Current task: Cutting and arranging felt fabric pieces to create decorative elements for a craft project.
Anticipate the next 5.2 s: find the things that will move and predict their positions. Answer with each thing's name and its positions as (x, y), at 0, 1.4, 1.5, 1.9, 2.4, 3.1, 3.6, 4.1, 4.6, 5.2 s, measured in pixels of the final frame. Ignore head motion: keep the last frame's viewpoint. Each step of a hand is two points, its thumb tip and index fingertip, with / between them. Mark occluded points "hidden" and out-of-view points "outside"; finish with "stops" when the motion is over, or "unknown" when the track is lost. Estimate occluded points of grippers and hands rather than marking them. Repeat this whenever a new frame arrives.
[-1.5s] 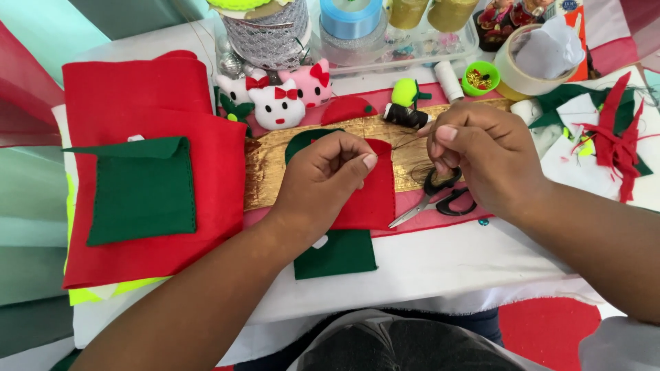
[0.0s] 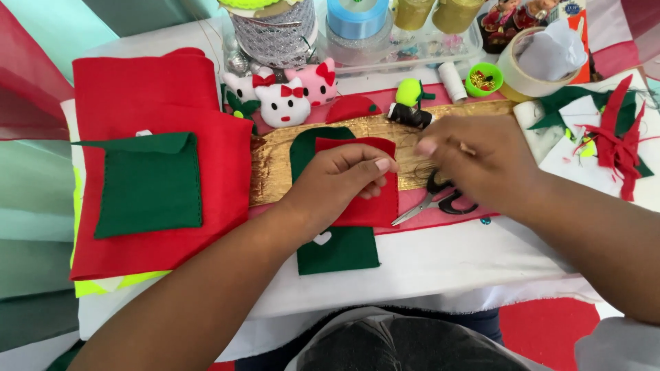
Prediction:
needle with black thread: (407, 158) (404, 166) (406, 168) (416, 184) (395, 162) (397, 165) (396, 169) (396, 167) (397, 169) (397, 163)
left hand: (383, 160)/(396, 168) (386, 169)/(398, 153) (388, 173)/(399, 150) (403, 201)/(413, 193) (383, 163)/(388, 161) (384, 165)/(389, 161) (386, 167)/(391, 164) (387, 165)/(389, 164) (389, 168)/(394, 168) (385, 161)/(389, 159)
right hand: (422, 143)/(422, 151) (422, 161)/(414, 160) (429, 157)/(420, 157) (432, 176)/(420, 165) (407, 177)/(402, 157) (403, 173)/(407, 160) (404, 175)/(404, 173) (403, 175)/(409, 164) (404, 174)/(405, 172) (415, 173)/(416, 162)

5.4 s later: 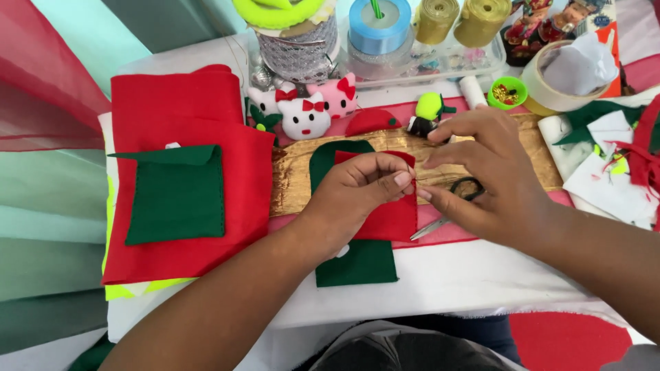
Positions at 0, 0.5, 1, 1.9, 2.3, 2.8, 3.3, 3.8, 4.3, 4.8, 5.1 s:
needle with black thread: (416, 178) (416, 183) (411, 181) (414, 181) (417, 179) (418, 182) (419, 183) (414, 183) (415, 167) (418, 160) (424, 160)
left hand: (405, 177)/(410, 174) (407, 177)/(411, 175) (404, 174)/(409, 172) (401, 178)/(412, 159) (394, 163)/(410, 164) (410, 184)/(417, 177) (411, 184)/(413, 181) (406, 172)/(409, 170) (396, 164)/(400, 160) (391, 160)/(397, 157) (394, 160)/(396, 157)
right hand: (422, 188)/(429, 166) (418, 192)/(418, 188) (419, 185)/(413, 181) (420, 180)/(422, 172) (426, 181)/(427, 179) (425, 180)/(429, 178) (426, 188)/(420, 172) (415, 217)/(397, 133) (431, 163)/(422, 176) (442, 153)/(439, 166) (447, 155)/(452, 172)

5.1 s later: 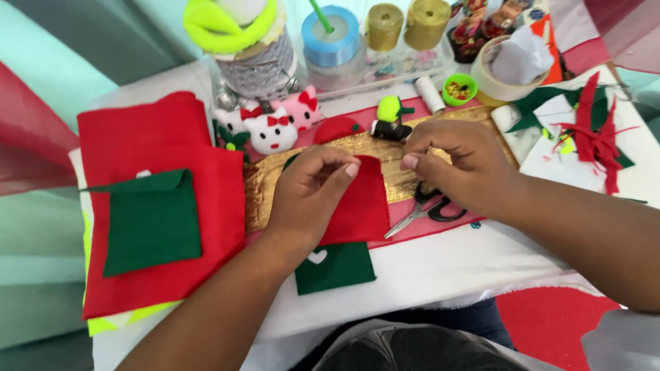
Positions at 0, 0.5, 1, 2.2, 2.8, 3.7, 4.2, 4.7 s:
black-handled scissors: (424, 211) (424, 211) (424, 211) (424, 211) (420, 212) (423, 184) (432, 123) (391, 173)
needle with black thread: (382, 161) (383, 158) (381, 165) (301, 146) (304, 130) (339, 151) (330, 146) (333, 153)
left hand: (355, 164)/(357, 160) (352, 165)/(358, 163) (348, 169)/(356, 170) (284, 146)/(286, 143) (289, 125)/(295, 129) (324, 139)/(327, 135) (314, 134)/(320, 131) (325, 145)/(332, 142)
right hand: (401, 154)/(407, 169) (406, 144)/(412, 159) (406, 154)/(414, 169) (439, 212)/(428, 190) (445, 212)/(435, 201) (456, 110)/(422, 137) (422, 171)/(384, 122) (403, 194)/(380, 166)

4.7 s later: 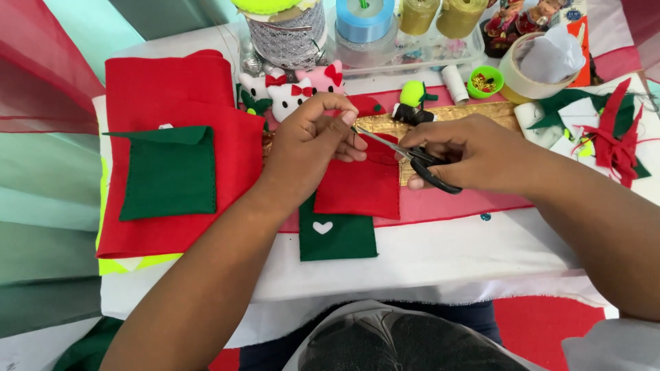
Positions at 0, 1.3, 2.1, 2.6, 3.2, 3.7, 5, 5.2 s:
black-handled scissors: (410, 156) (423, 136) (443, 167) (450, 158) (496, 161) stops
needle with black thread: (358, 126) (365, 136) (392, 142) (389, 156) (403, 169) (404, 158) (409, 150) (415, 136)
left hand: (352, 116)/(358, 115) (352, 120)/(360, 117) (379, 139)/(384, 139) (380, 152)/(386, 159) (396, 164)/(403, 169) (391, 162)/(401, 161) (393, 157)/(403, 141) (379, 145)/(386, 130)
right hand: (420, 178)/(399, 148) (440, 153)/(418, 125) (459, 180)/(441, 144) (456, 177)/(462, 151) (407, 178)/(410, 164) (620, 69)/(602, 77) (423, 146)/(415, 152) (448, 122)/(445, 115)

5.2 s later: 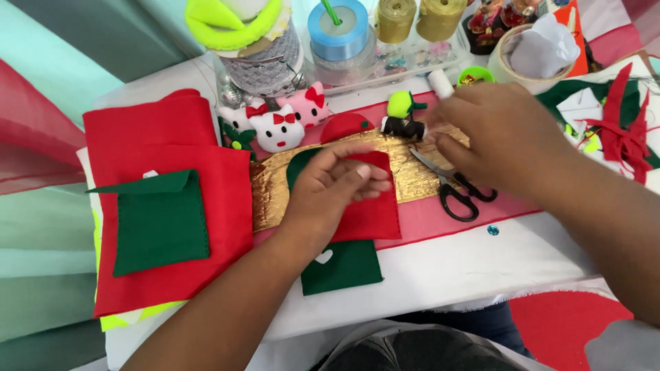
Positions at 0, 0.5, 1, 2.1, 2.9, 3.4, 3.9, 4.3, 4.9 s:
red felt pouch: (363, 206) (363, 206) (363, 206) (363, 206) (363, 206) (363, 206) (363, 206) (365, 211) (382, 187)
needle with black thread: (404, 153) (399, 143) (402, 160) (502, 33) (529, 14) hidden hidden hidden hidden
left hand: (367, 167)/(372, 150) (313, 141)/(309, 120) (365, 172)/(366, 150) (385, 245)/(398, 251) (408, 254)/(422, 258) (423, 268)/(458, 262) (330, 163)/(330, 142) (352, 162)/(354, 153) (362, 170)/(359, 135)
right hand: (437, 134)/(433, 126) (478, 143)/(517, 149) (438, 138)/(437, 159) (507, 23)/(505, 42) (509, 23)/(498, 20) unknown

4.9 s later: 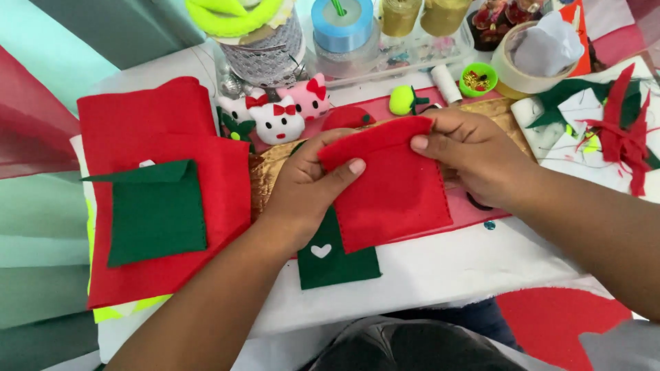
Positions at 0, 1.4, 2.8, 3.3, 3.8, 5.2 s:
black-handled scissors: (477, 202) (477, 202) (477, 202) (477, 202) (477, 202) (428, 197)
red felt pouch: (387, 183) (402, 208) (378, 177) (385, 179) stops
square green felt pouch: (156, 211) (156, 211) (162, 209) (307, 173) (322, 177) (322, 177)
red felt sheet: (212, 192) (212, 192) (212, 192) (212, 192) (212, 192) (181, 191)
left hand: (366, 166)/(364, 131) (378, 177)/(388, 178) (122, 184)/(123, 147) (269, 135)/(282, 101) (89, 125)/(81, 86) (155, 151)/(129, 169)
right hand: (404, 148)/(394, 138) (394, 174)/(387, 166) (431, 157)/(437, 131) (398, 188)/(404, 141) (458, 121)/(462, 115) (470, 138)/(465, 139)

